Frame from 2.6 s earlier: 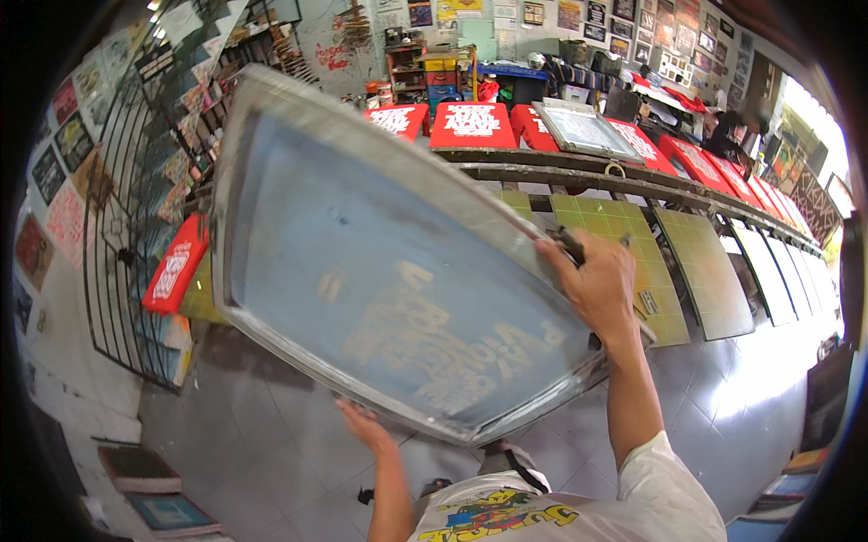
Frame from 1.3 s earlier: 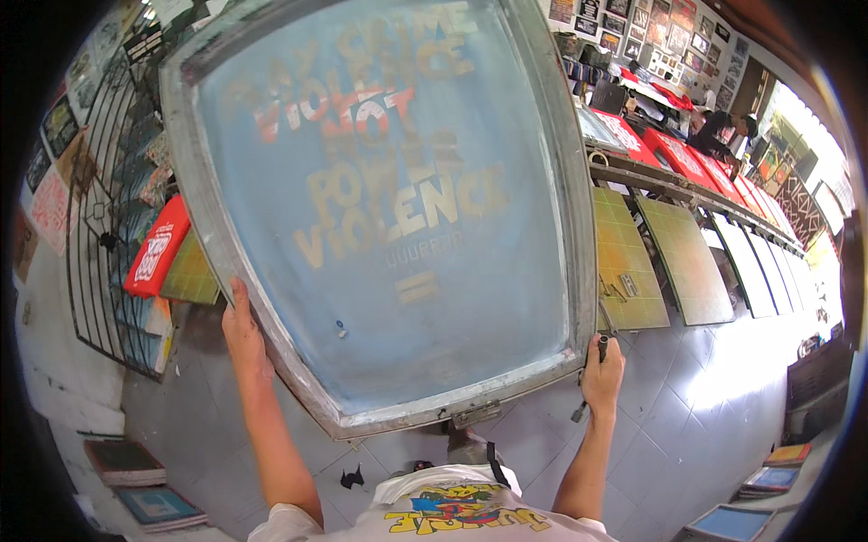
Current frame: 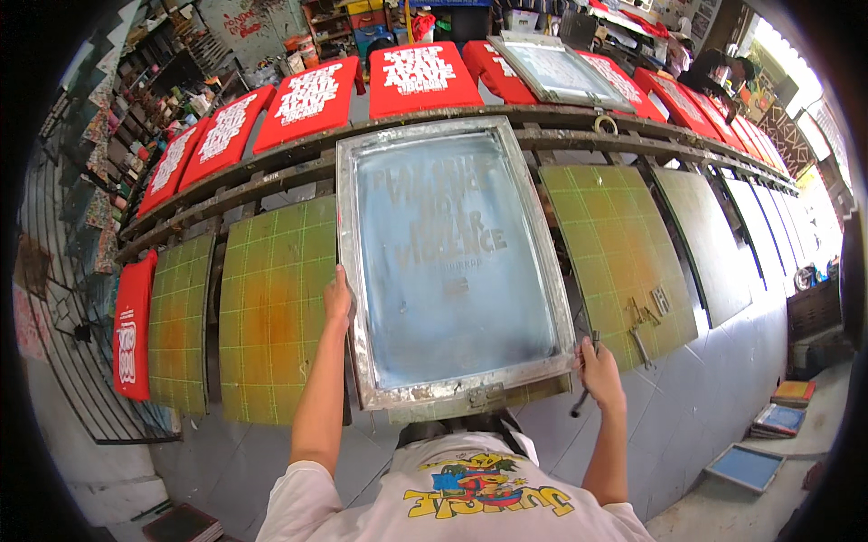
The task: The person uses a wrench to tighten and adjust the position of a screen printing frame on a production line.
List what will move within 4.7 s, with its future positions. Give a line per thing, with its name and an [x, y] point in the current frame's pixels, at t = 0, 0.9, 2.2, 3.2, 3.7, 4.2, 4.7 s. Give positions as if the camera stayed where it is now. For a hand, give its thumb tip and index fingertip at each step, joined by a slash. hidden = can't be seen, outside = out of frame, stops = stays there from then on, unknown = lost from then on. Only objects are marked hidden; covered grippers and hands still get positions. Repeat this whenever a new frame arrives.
aluminium screen printing frame with blue mesh: [448, 251] [440, 274] [438, 273] [441, 273] [441, 274] [449, 264] [452, 253]
Y-shaped socket wrench: [591, 371] [542, 432] hidden [517, 398] [524, 389] [503, 398] [498, 401]
left hand: [342, 265]/[348, 281] [423, 375]/[422, 361] [440, 372]/[434, 359] [439, 370]/[433, 360] [455, 385]/[458, 369] [477, 396]/[470, 386] [475, 395]/[473, 385]
right hand: [586, 343]/[578, 354] [528, 436]/[529, 440] [509, 400]/[516, 400] [492, 401]/[491, 408] [502, 387]/[520, 383] [488, 388]/[503, 387] [491, 396]/[499, 389]

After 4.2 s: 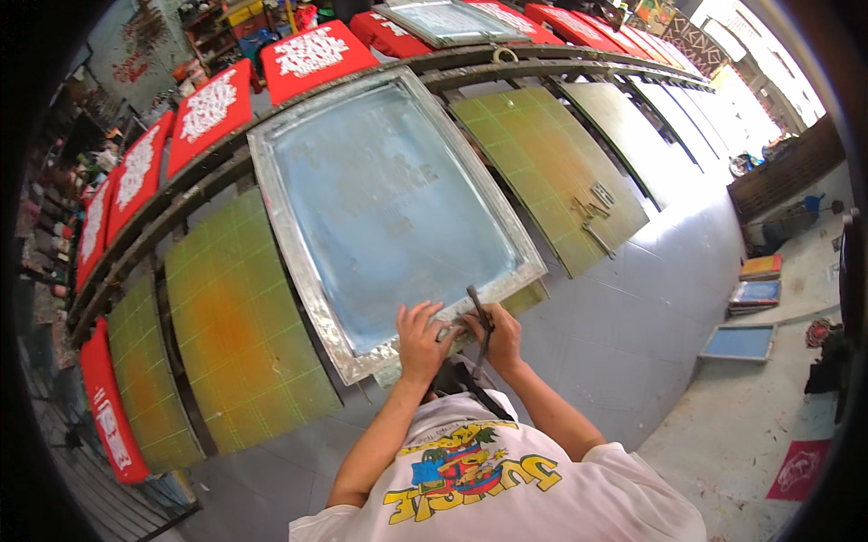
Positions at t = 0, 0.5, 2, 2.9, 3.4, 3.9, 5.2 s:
left hand: [457, 332]/[447, 324] [455, 332]/[449, 322] [447, 335]/[443, 329] [445, 339]/[441, 335] [449, 337]/[443, 335] [450, 331]/[443, 324] [441, 337]/[432, 337]
right hand: [466, 320]/[480, 314] [472, 328]/[477, 317] [482, 324]/[471, 319] [477, 326]/[467, 322] [478, 324]/[469, 320] [475, 324]/[467, 320] [486, 319]/[476, 316]

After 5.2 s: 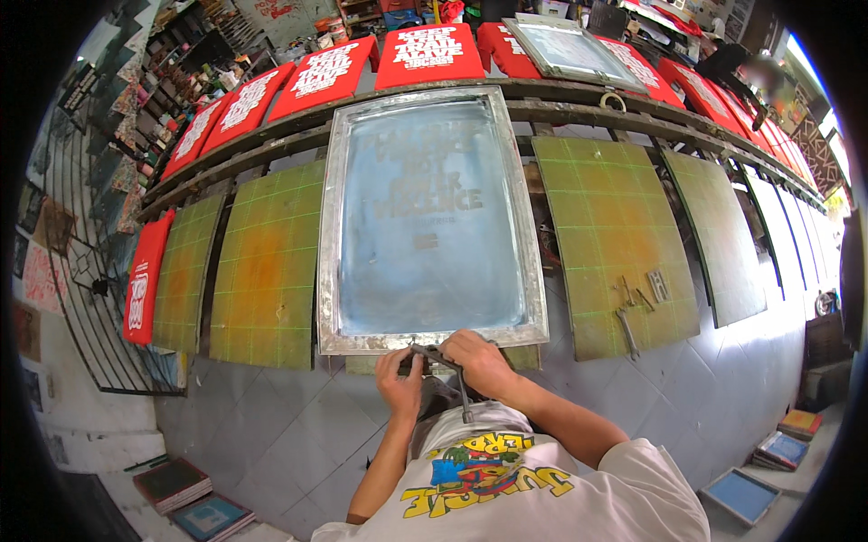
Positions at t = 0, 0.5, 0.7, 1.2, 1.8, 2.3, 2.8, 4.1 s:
Y-shaped socket wrench: [457, 370] [601, 285] [603, 285] [639, 339] [528, 347] [500, 368] [470, 351] [539, 329]
slotted metal bracket: [431, 359] hidden hidden hidden [439, 358] [444, 359] [443, 360] [363, 300]
small metal bolt: hidden [476, 328] [540, 291] [599, 277] stops
left hand: [418, 354]/[409, 351] [489, 323]/[488, 313] [550, 295]/[549, 286] [599, 277]/[596, 271] [397, 368]/[395, 374] [420, 361]/[422, 367] [415, 361]/[421, 363] [348, 315]/[345, 314]
right hand: [461, 358]/[451, 351] [613, 283]/[611, 281] [613, 284]/[615, 277] [636, 340]/[646, 342] [517, 329]/[521, 338] [485, 363]/[496, 363] [469, 361]/[472, 331] [537, 344]/[549, 344]

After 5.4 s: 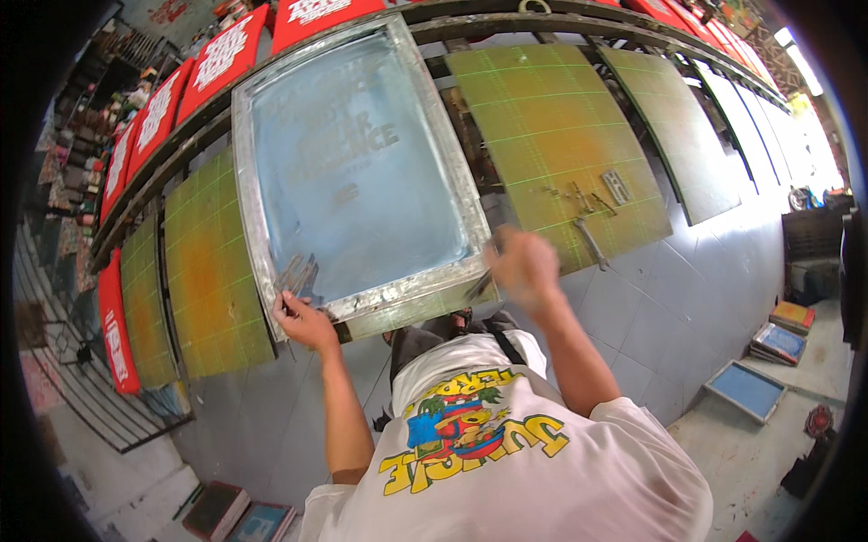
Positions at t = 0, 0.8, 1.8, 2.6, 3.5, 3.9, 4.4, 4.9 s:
Y-shaped socket wrench: [491, 271] [357, 294] [449, 264] [568, 193] [598, 144] [598, 136] stops
slotted metal bracket: [296, 275] [294, 274] [297, 275] [358, 226] [544, 151] stops
silver combination spanner: [590, 241] [590, 241] [590, 241] [590, 241] [590, 241] [590, 243] [535, 282] [526, 271]
left hand: [285, 292]/[285, 291] [285, 293]/[284, 291] [289, 293]/[287, 292] [341, 242]/[340, 241] [525, 136]/[519, 137] [385, 209]/[381, 208] [360, 258]/[351, 250] [361, 258]/[347, 249]
right hand: [489, 252]/[500, 249] [378, 312]/[378, 308] [455, 284]/[461, 275] [549, 205]/[556, 219] [598, 140]/[604, 142] [593, 261]/[602, 258] [548, 288]/[552, 283] [529, 274]/[533, 268]

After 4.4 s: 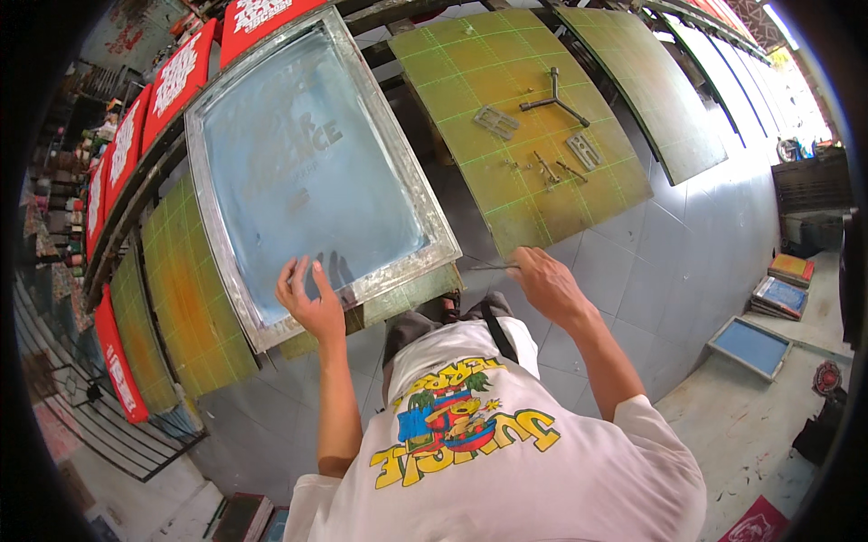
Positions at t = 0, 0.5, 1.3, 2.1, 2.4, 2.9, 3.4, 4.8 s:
aluminium screen printing frame with blue mesh: [306, 173] [304, 174] [303, 174] [292, 180] [284, 182] [270, 197] [271, 201] hidden
silver combination spanner: [496, 267] [486, 256] [480, 251] [467, 259] [460, 261] [400, 317] [278, 347] hidden
left hand: [316, 266]/[306, 259] [319, 264]/[304, 258] [323, 263]/[310, 255] [328, 263]/[312, 253] [322, 261]/[301, 251] [284, 286]/[276, 278] [299, 316]/[277, 271] unknown
right hand: [513, 270]/[517, 264] [491, 257]/[496, 250] [495, 253]/[497, 245] [479, 261]/[501, 259] [479, 270]/[486, 272] [421, 322]/[439, 323] [290, 352]/[303, 348] [301, 345]/[317, 336]

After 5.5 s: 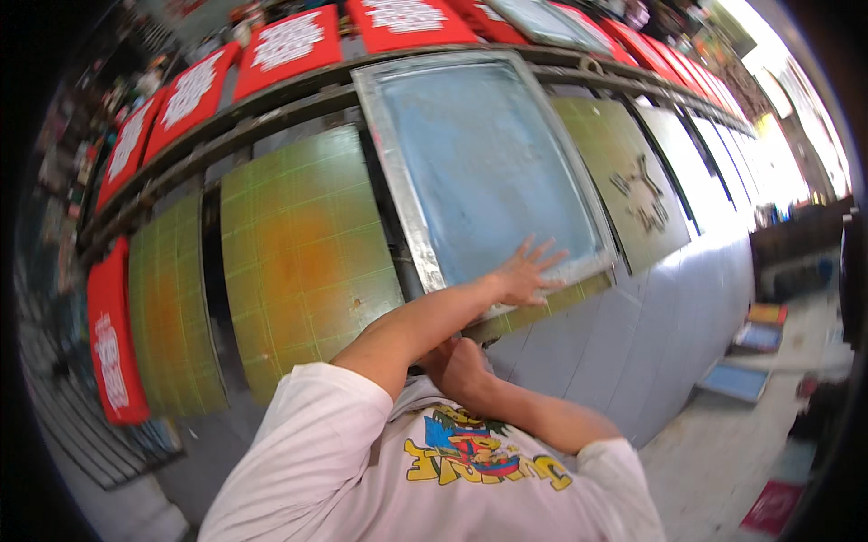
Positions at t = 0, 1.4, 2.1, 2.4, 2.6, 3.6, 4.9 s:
aluminium screen printing frame with blue mesh: [486, 165] [487, 173] [489, 181] [513, 179] [516, 180] [483, 174] [526, 177]
Y-shaped socket wrench: [643, 176] [643, 176] [643, 176] [643, 176] [643, 176] [627, 177] [607, 315]
left hand: [544, 306]/[562, 287] [428, 344]/[416, 348] [428, 345]/[428, 351] [422, 343]/[418, 346] [415, 345]/[412, 343] [399, 350]/[406, 350] [580, 299]/[575, 299]
right hand: [431, 353]/[439, 353] [642, 198]/[645, 190] [610, 276]/[605, 278] [603, 274]/[599, 273] [609, 269]/[606, 272] [630, 174]/[631, 163] [610, 304]/[595, 303]

